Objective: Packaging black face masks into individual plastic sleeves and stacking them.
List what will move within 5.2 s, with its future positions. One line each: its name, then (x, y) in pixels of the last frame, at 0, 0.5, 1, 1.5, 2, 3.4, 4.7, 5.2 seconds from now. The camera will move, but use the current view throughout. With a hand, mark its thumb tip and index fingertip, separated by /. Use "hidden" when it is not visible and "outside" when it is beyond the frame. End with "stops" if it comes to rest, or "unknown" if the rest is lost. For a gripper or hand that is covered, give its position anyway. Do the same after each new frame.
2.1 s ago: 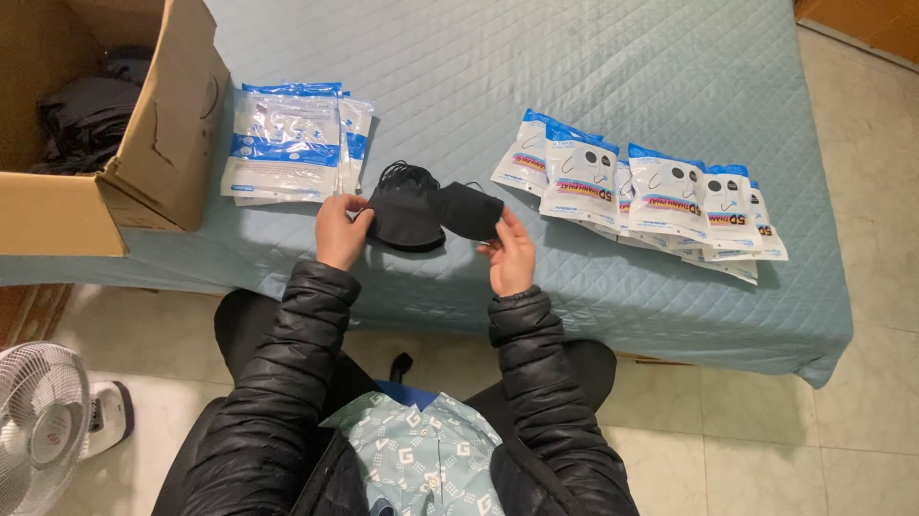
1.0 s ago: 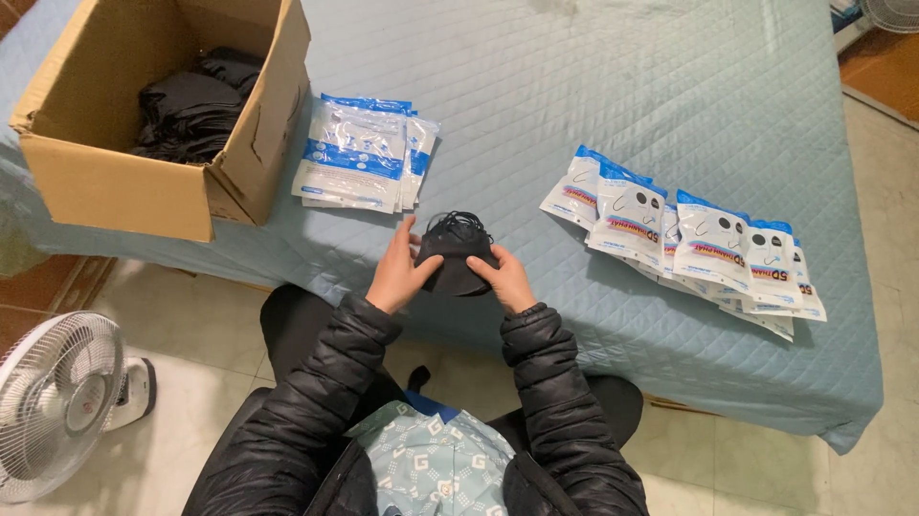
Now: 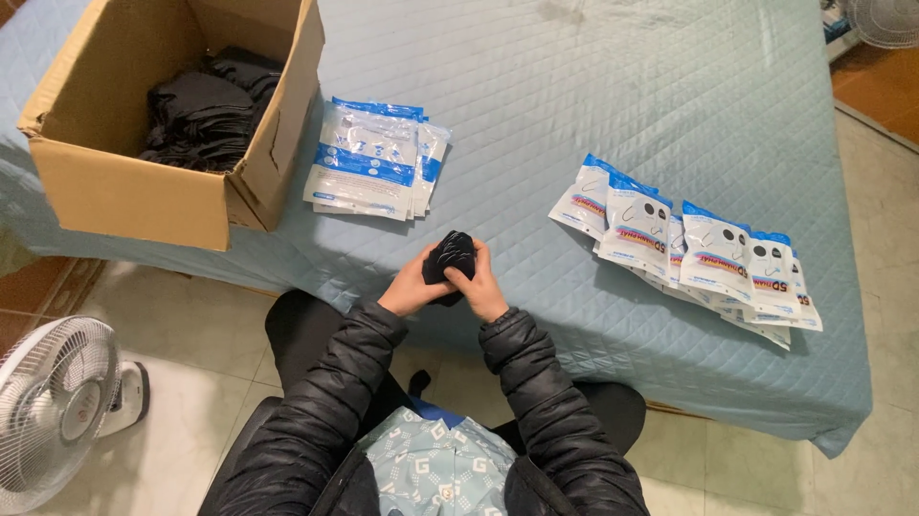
stack of black face masks: (451, 265) (431, 244) (429, 274) (419, 296) (436, 304) (441, 333) (463, 319) (463, 319)
blue and white plastic sleeve: (366, 159) (366, 159) (366, 159) (378, 153) (458, 247) (497, 288) (499, 277) (495, 283)
left hand: (460, 284)/(453, 240) (431, 266)/(428, 222) (440, 295)/(431, 276) (425, 308)/(422, 292) (435, 316)/(434, 295) (441, 309)/(438, 290) (476, 306)/(460, 308) (474, 310)/(466, 300)
right hand: (443, 267)/(462, 238) (420, 263)/(442, 223) (411, 192)/(413, 157) (402, 190)/(406, 189) (464, 283)/(467, 286) (473, 330)/(473, 333) (483, 321)/(484, 319) (501, 291)/(497, 298)

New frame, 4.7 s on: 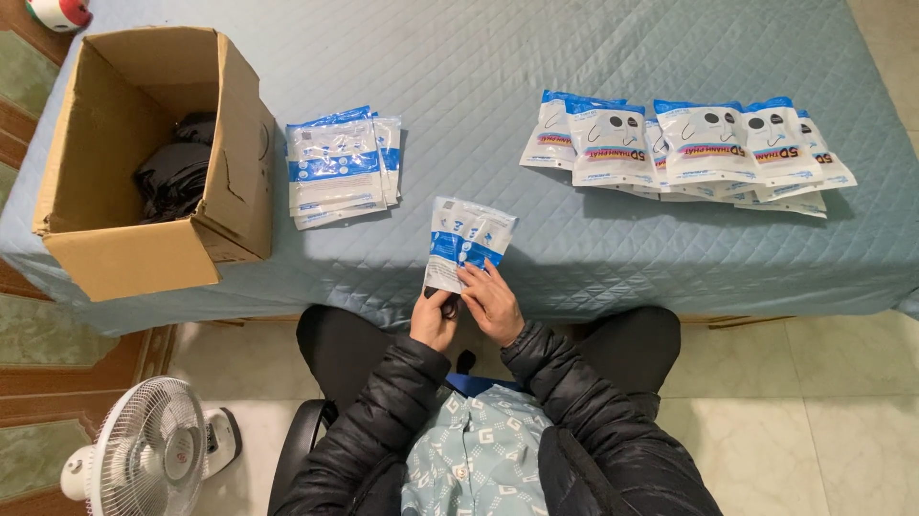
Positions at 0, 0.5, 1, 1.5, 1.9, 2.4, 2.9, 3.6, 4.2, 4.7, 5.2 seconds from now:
blue and white plastic sleeve: (468, 248) (479, 256) (488, 256) (519, 235) (641, 151) (624, 154) stops
thick bundle of black face masks: hidden hidden hidden hidden hidden hidden hidden (237, 174) (222, 165) (169, 148) (176, 152)
left hand: (455, 283)/(439, 289) (466, 287)/(457, 280) (449, 279)/(463, 264) (445, 309)/(461, 302) (410, 319)/(425, 307) (288, 291)/(296, 268) (104, 189)/(114, 171) (233, 218)/(232, 178) (216, 184)/(216, 168) (149, 140)/(153, 138) (159, 173)/(159, 151)
right hand: (458, 295)/(460, 292) (481, 262)/(481, 269) (474, 274)/(470, 270) (516, 264)/(520, 250) (659, 181)/(655, 184) (486, 228)/(485, 217) (398, 232)/(399, 206) (400, 233)/(402, 209) (400, 235)/(403, 209) (398, 232)/(401, 207) (401, 227)/(404, 200)

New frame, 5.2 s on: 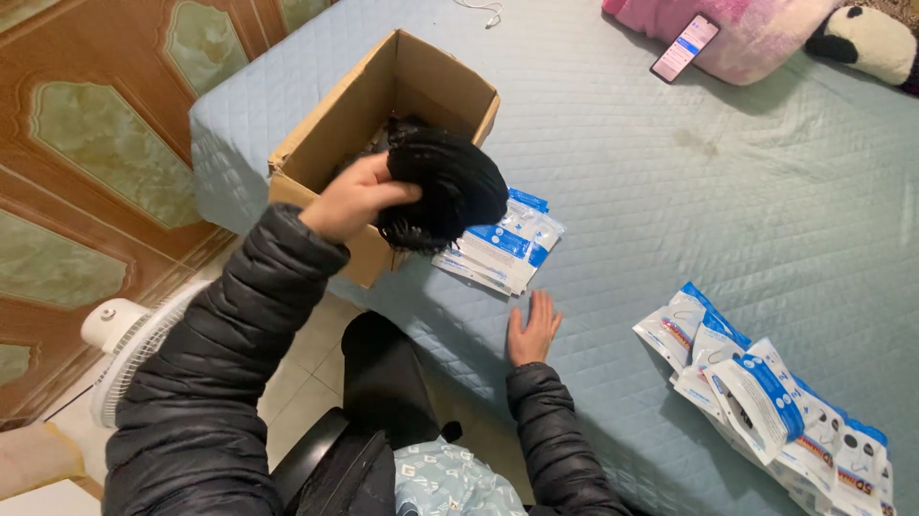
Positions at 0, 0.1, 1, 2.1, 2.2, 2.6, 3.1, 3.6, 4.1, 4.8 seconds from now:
thick bundle of black face masks: (442, 186) (452, 232) (505, 427) (588, 382) (587, 378) (587, 377) (583, 374) (597, 375) (586, 375) (578, 369)
black face mask: hidden hidden hidden hidden hidden hidden (589, 374) (526, 321) (538, 338) (529, 324)
left hand: (416, 193)/(430, 176) (426, 238)/(438, 217) (502, 444)/(517, 395) (558, 425)/(586, 414) (563, 413)/(584, 392) (560, 384)/(566, 353) (560, 372)/(561, 368) (497, 314)/(500, 300) (526, 334)/(524, 318) (560, 369)/(555, 361)
right hand: (514, 307)/(533, 288) (523, 307)/(543, 291) (511, 422)/(519, 395) (619, 382)/(591, 364) (625, 383)/(599, 363) (601, 385)/(588, 366) (596, 380)/(588, 361) (619, 388)/(604, 366) (603, 385)/(595, 367) (590, 379)/(591, 359)

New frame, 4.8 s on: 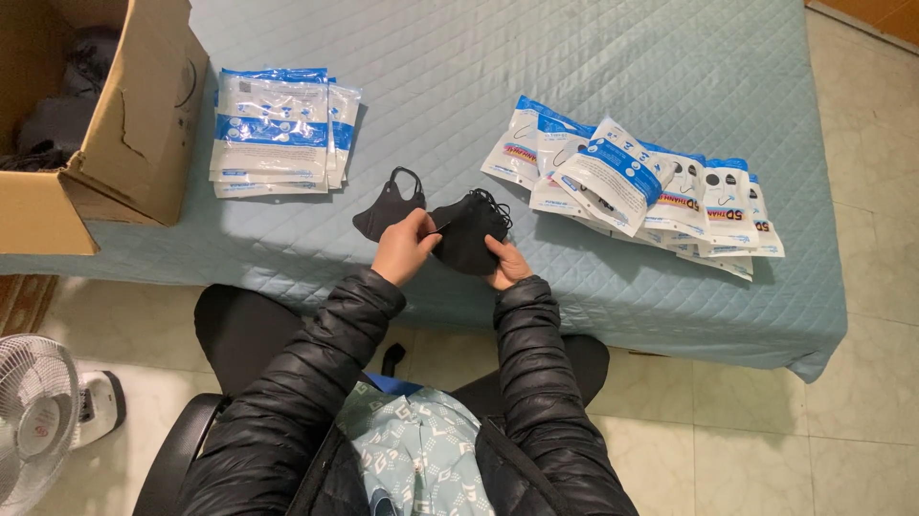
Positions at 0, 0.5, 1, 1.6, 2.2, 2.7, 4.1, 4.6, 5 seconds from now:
black face mask: (459, 225) (395, 206) (398, 217) (382, 209) (382, 209) hidden hidden hidden hidden
black face mask: hidden hidden hidden hidden (450, 221) (393, 214) (383, 212) hidden hidden
black face mask: hidden hidden hidden hidden hidden hidden (460, 224) (397, 215) (398, 220)
left hand: (438, 240)/(429, 234) (365, 215)/(361, 204) (374, 218)/(362, 204) (431, 227)/(421, 212) (413, 227)/(409, 223) (365, 226)/(365, 209) (431, 236)/(429, 229) (365, 227)/(363, 210) (372, 226)/(362, 203)

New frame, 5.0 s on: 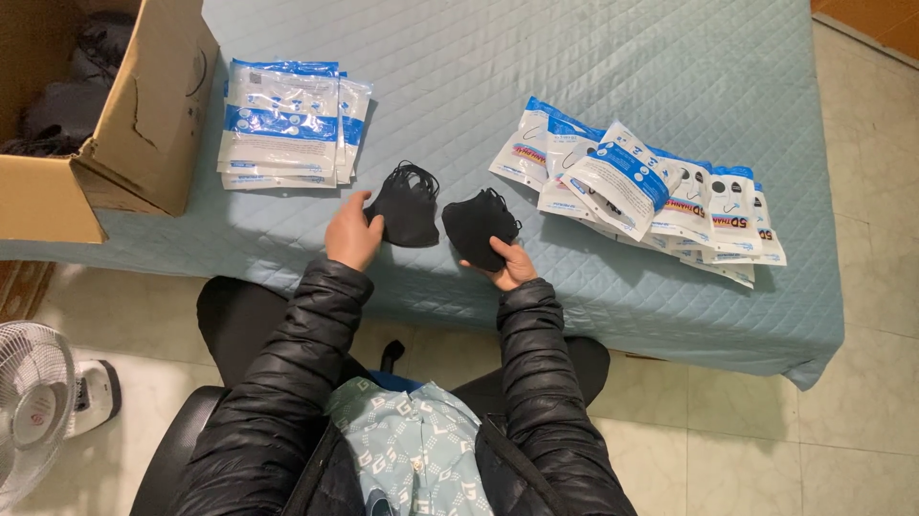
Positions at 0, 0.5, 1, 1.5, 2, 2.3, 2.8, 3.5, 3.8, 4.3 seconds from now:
black face mask: hidden hidden hidden hidden (469, 226) (417, 186) (396, 206) (396, 206) (396, 206) hidden
black face mask: hidden hidden hidden hidden hidden hidden hidden (468, 209) (472, 222) (401, 207)
left hand: (377, 219)/(368, 195) (450, 234)/(444, 204) (451, 226)/(458, 198) (453, 239)/(447, 208) (438, 229)/(442, 212) (382, 190)/(379, 179) (382, 213)/(370, 192) (454, 233)/(453, 225) (436, 225)/(438, 219) (366, 217)/(365, 203)

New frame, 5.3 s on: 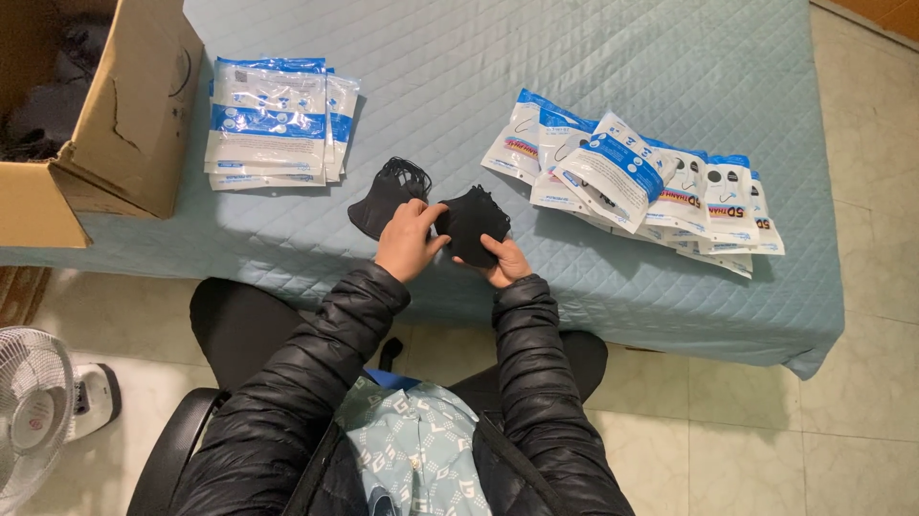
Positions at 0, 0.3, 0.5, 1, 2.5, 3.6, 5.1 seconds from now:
black face mask: hidden hidden hidden (461, 214) (383, 202) hidden hidden
black face mask: hidden hidden hidden hidden (460, 218) (396, 204) (399, 231)
left hand: (444, 238)/(443, 210) (447, 241)/(446, 224) (454, 244)/(455, 210) (425, 218)/(432, 203) (441, 228)/(437, 222) (369, 210)/(359, 194) (366, 202)/(366, 186)

